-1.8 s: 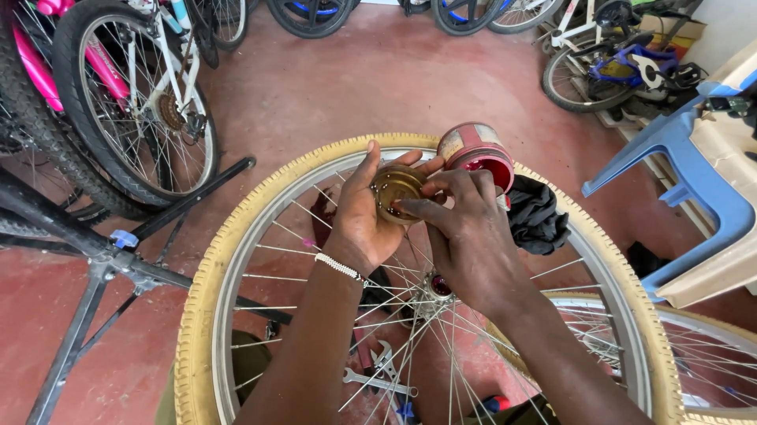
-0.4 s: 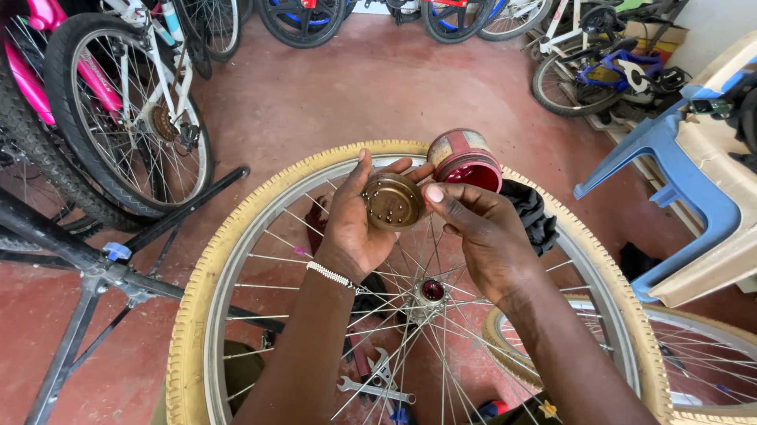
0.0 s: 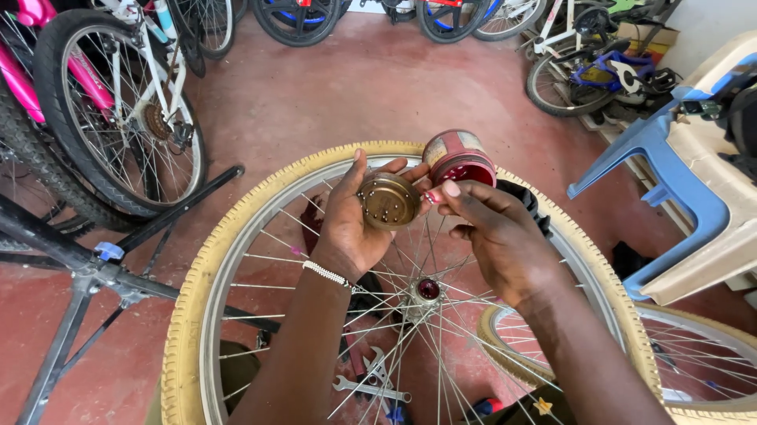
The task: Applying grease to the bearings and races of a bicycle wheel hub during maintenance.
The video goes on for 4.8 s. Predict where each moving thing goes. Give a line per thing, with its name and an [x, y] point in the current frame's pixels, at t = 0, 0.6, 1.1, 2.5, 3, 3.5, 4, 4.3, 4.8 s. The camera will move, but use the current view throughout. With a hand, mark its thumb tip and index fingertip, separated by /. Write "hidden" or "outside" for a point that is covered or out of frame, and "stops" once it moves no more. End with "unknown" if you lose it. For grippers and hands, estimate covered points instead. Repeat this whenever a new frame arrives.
right hand: [447, 189]/[436, 201] [456, 270]/[439, 267] [463, 310]/[434, 303] [445, 330]/[427, 300] [492, 259]/[447, 279] [493, 269]/[467, 260] [490, 301]/[441, 283] [505, 311]/[439, 285] [472, 291]/[439, 288]

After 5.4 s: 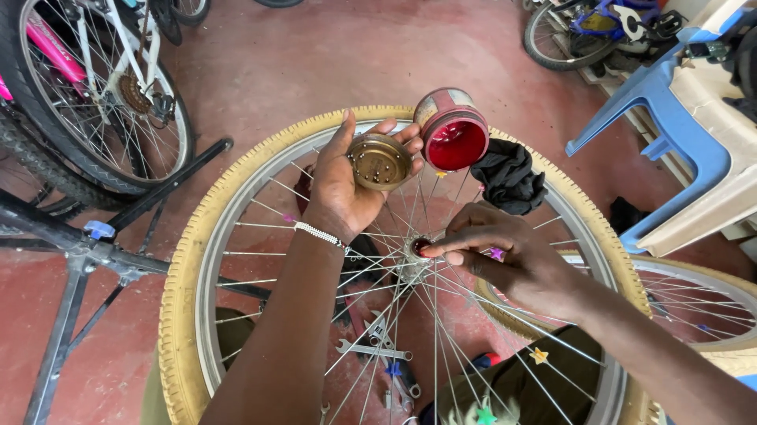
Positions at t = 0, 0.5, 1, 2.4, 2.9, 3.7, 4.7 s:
round brass-coloured lid with ball bearings: [380, 162] [380, 160] [382, 153] [380, 175] stops
left hand: [343, 112]/[385, 122] [347, 109]/[383, 123] [336, 89]/[390, 108] [325, 124]/[381, 116] [326, 125]/[386, 122] [331, 126]/[385, 128] [333, 124]/[386, 130]
right hand: [452, 264]/[427, 253] [423, 277]/[439, 196] [418, 268]/[457, 191] [429, 186]/[396, 176] [430, 192]/[396, 184] [462, 231]/[431, 230] [471, 226]/[433, 236]

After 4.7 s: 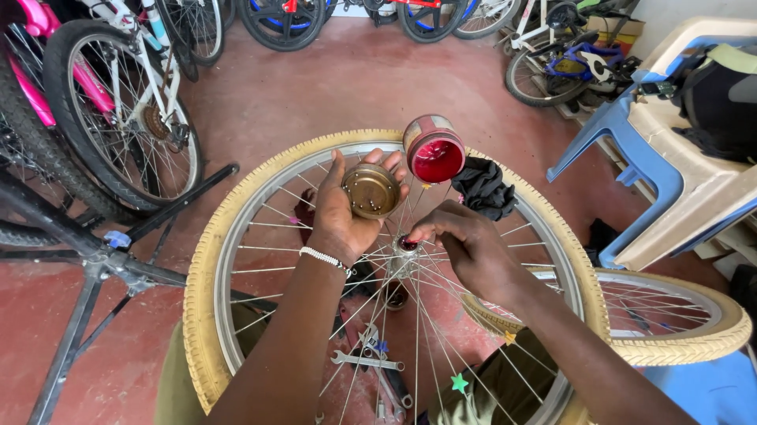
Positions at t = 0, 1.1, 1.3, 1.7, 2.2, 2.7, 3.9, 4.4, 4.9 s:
right hand: [447, 230]/[414, 238] [439, 256]/[405, 244] [435, 256]/[404, 245] [437, 258]/[405, 245] [430, 246]/[409, 225] [441, 276]/[406, 246] [440, 254]/[413, 249] [412, 208]/[387, 196] [408, 214]/[378, 203]

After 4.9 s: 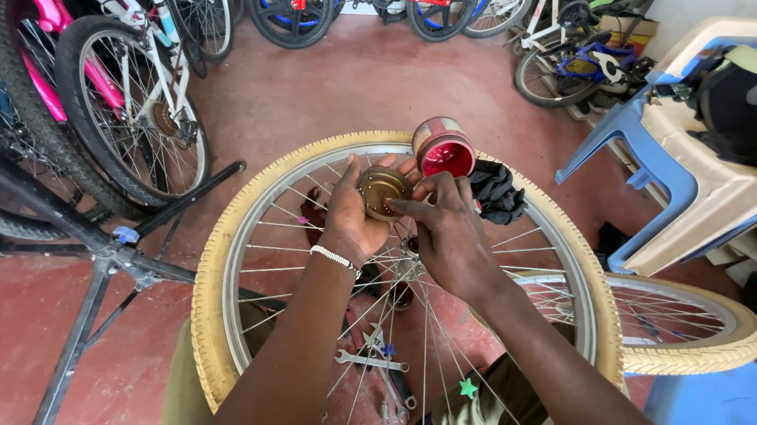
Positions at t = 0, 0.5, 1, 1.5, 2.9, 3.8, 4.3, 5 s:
right hand: [420, 216]/[390, 205] [440, 213]/[435, 195] [449, 252]/[427, 244] [460, 242]/[442, 243] [466, 202]/[453, 182] [457, 195]/[443, 186] [426, 192]/[392, 176] [426, 189]/[415, 173]

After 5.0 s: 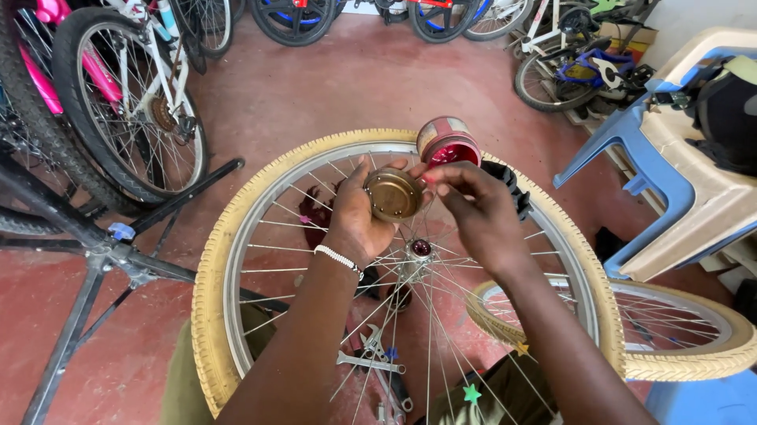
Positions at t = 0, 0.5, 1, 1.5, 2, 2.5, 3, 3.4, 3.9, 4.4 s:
right hand: [431, 190]/[421, 174] [439, 270]/[424, 248] [415, 276]/[417, 250] [453, 249]/[433, 243] [453, 226]/[443, 226] [454, 214]/[439, 209] [447, 232]/[435, 243] stops

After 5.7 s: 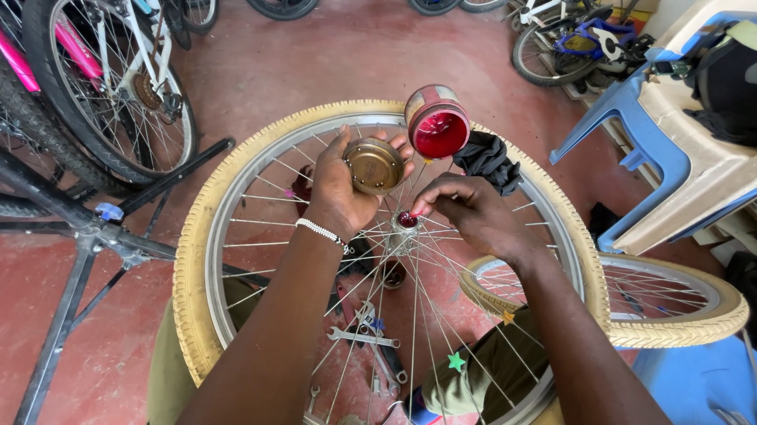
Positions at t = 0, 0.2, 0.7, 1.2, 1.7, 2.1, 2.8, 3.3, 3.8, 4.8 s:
jar of red grease: [436, 122] [436, 122] [436, 122] [436, 122] [436, 122] [436, 122] [436, 122] [436, 122] [436, 122] [438, 100]
black rag: [488, 162] [488, 162] [488, 162] [488, 162] [488, 162] [488, 162] [486, 160] [489, 187] [455, 226] [455, 226]
left hand: [341, 122]/[378, 132] [340, 123]/[377, 130] [342, 122]/[376, 131] [336, 124]/[371, 130] [335, 122]/[370, 127] [336, 121]/[370, 127] [337, 122]/[373, 130] [339, 123]/[374, 130] [340, 122]/[375, 130] [357, 133]/[379, 129]
right hand: [430, 203]/[415, 211] [431, 203]/[415, 210] [432, 197]/[409, 196] [432, 225]/[411, 187] [437, 223]/[424, 175] [438, 226]/[420, 174] [477, 187]/[511, 114] [500, 218]/[534, 153] [456, 170]/[470, 164] [418, 118]/[471, 68]

